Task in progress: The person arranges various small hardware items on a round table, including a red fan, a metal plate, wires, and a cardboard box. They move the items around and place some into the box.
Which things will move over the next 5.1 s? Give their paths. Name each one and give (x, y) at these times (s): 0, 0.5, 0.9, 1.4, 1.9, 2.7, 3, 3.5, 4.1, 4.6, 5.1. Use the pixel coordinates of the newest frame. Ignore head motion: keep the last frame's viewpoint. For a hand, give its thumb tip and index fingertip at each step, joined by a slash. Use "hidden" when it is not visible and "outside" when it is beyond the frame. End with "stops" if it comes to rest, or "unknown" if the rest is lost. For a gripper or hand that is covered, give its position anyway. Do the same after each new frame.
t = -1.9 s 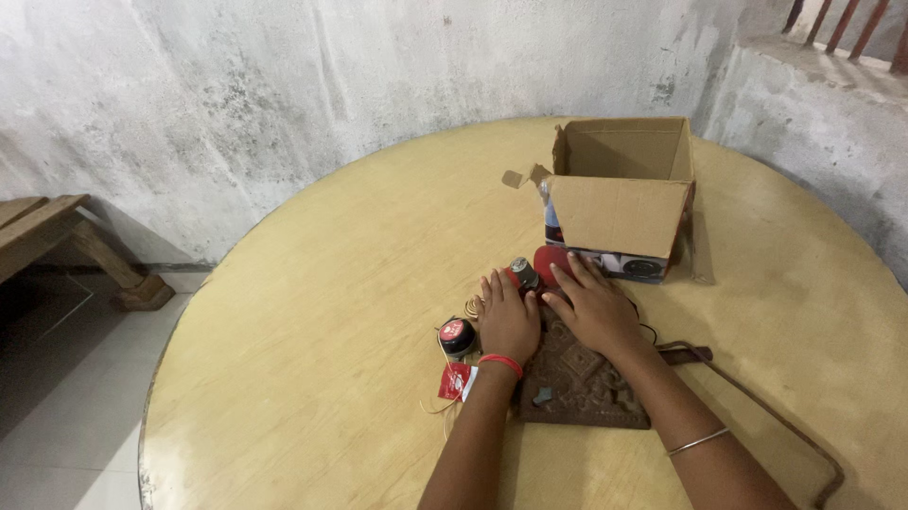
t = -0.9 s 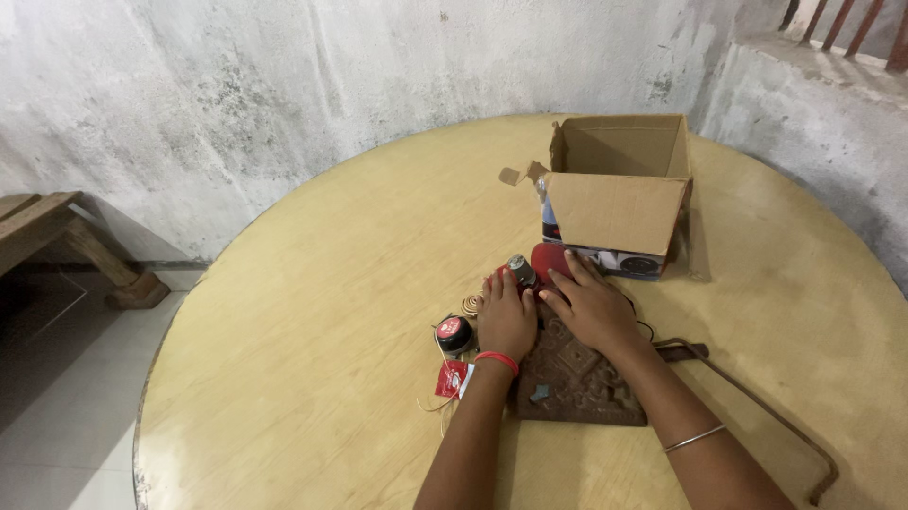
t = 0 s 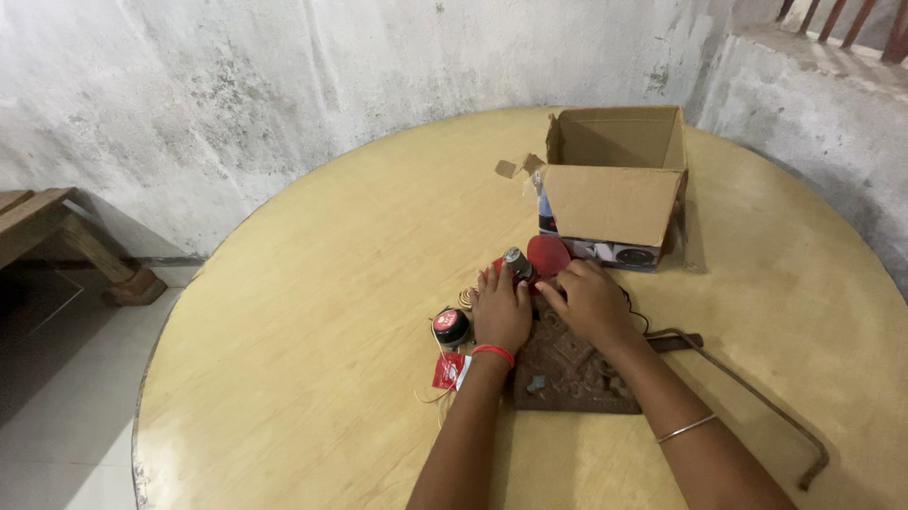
rusty embossed metal plate: (573, 354) (574, 353) (583, 350) (578, 302) (537, 306) (530, 317) stops
left hand: (523, 284)/(503, 263) (528, 279)/(495, 260) (520, 252)/(474, 230) (492, 271)/(536, 281) (497, 299)/(517, 292) (486, 293)/(501, 286) (490, 294)/(499, 281) (491, 298)/(494, 282) (496, 301)/(500, 290) stops
right hand: (541, 287)/(565, 294) (539, 280)/(568, 299) (549, 266)/(588, 293) (588, 266)/(652, 282) (513, 333)/(538, 316) (508, 323)/(528, 267) (512, 318)/(528, 273) (522, 318)/(519, 298) (527, 314)/(527, 297) (526, 325)/(522, 309) (526, 333)/(522, 321)

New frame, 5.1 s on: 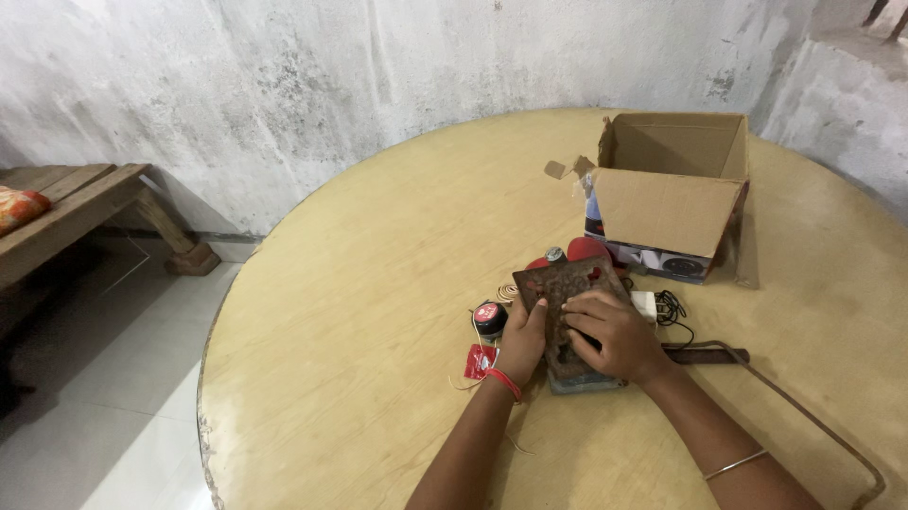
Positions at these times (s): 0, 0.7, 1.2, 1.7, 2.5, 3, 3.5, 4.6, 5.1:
right hand: (571, 332)/(567, 319) (571, 329)/(572, 318) (572, 324)/(572, 308) (570, 326)/(568, 293) (559, 335)/(551, 290) (559, 338)/(549, 291) (562, 330)/(563, 279) (554, 343)/(544, 293) (545, 340)/(536, 290)

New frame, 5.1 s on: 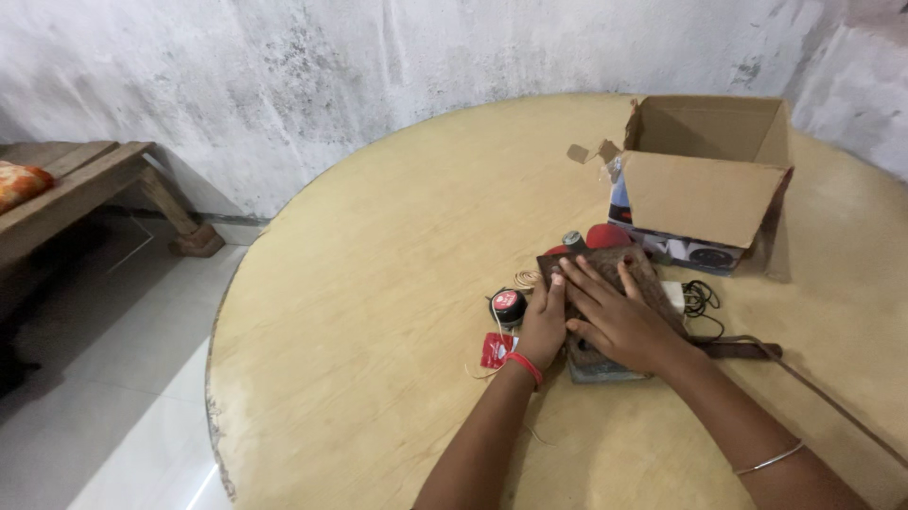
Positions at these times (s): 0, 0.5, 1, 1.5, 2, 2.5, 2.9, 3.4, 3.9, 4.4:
right hand: (569, 326)/(562, 275) (577, 315)/(564, 275) (572, 328)/(552, 285) (573, 342)/(551, 294) (619, 360)/(568, 366) (622, 373)/(568, 360) (658, 354)/(651, 352) (588, 314)/(605, 255) (573, 324)/(573, 273) (583, 310)/(611, 259)

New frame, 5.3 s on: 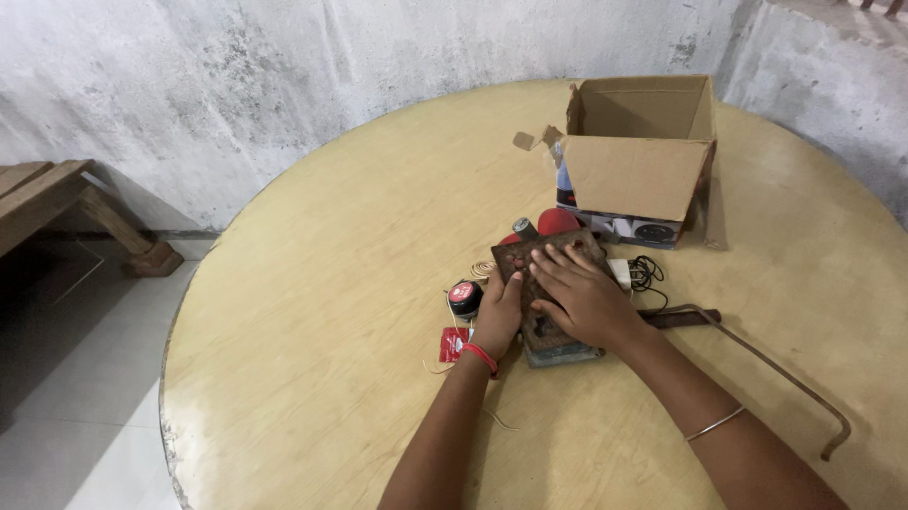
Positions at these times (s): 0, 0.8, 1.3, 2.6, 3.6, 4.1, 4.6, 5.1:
right hand: (535, 305)/(535, 265) (557, 282)/(556, 272) (573, 281)/(558, 269) (580, 277)/(564, 271) (529, 307)/(566, 252) (539, 285)/(568, 242) (553, 303)/(569, 301) (557, 283)/(575, 248)

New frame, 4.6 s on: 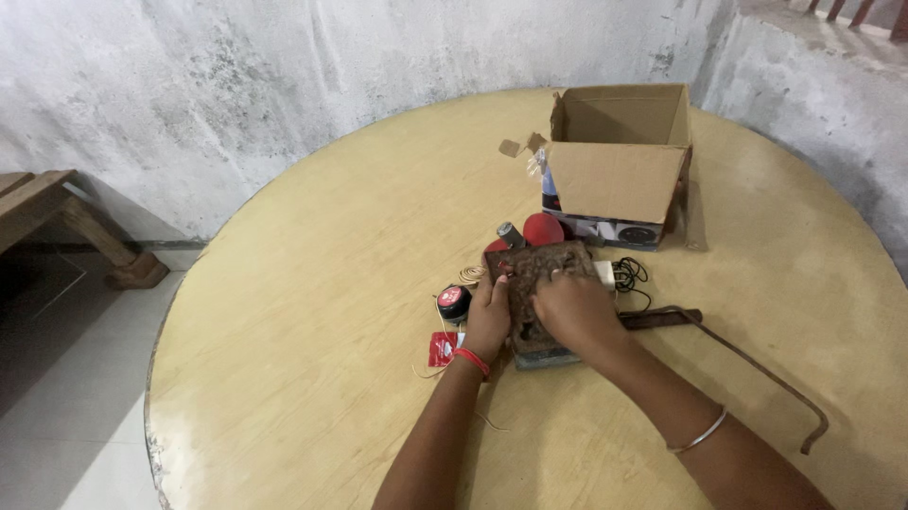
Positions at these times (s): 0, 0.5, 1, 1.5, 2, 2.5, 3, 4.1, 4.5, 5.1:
right hand: (539, 305)/(556, 303) (543, 285)/(560, 251) (550, 296)/(572, 274) (559, 337)/(567, 346) (515, 324)/(508, 322) (518, 324)/(517, 278) (513, 311)/(504, 275) (565, 354)/(517, 356) (547, 345)/(517, 300) (526, 364)/(538, 295)

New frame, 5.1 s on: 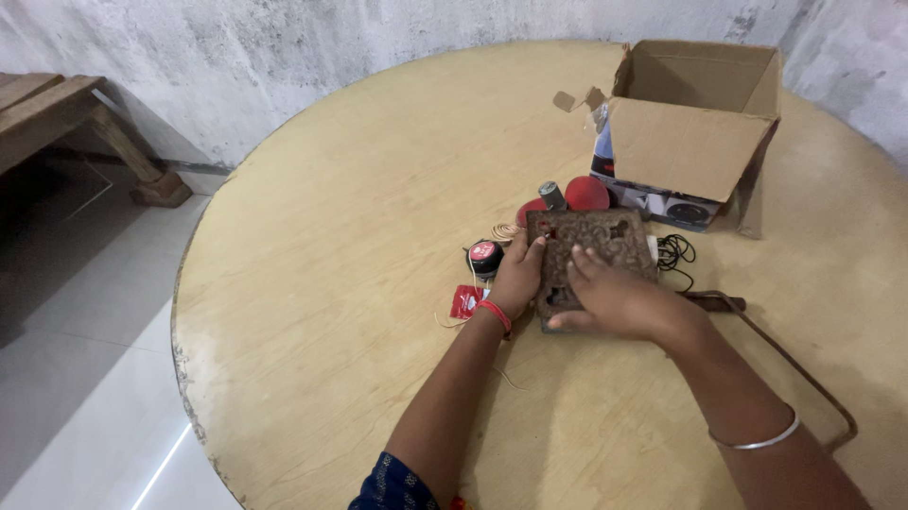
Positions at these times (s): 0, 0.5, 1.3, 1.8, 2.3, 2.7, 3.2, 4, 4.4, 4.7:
right hand: (553, 325)/(575, 257) (566, 305)/(569, 249) (569, 326)/(591, 296) (568, 296)/(574, 234) (591, 319)/(571, 276) (589, 313)/(577, 259) (622, 310)/(588, 290) (597, 304)/(581, 259) (605, 301)/(606, 263) (583, 317)/(582, 256)

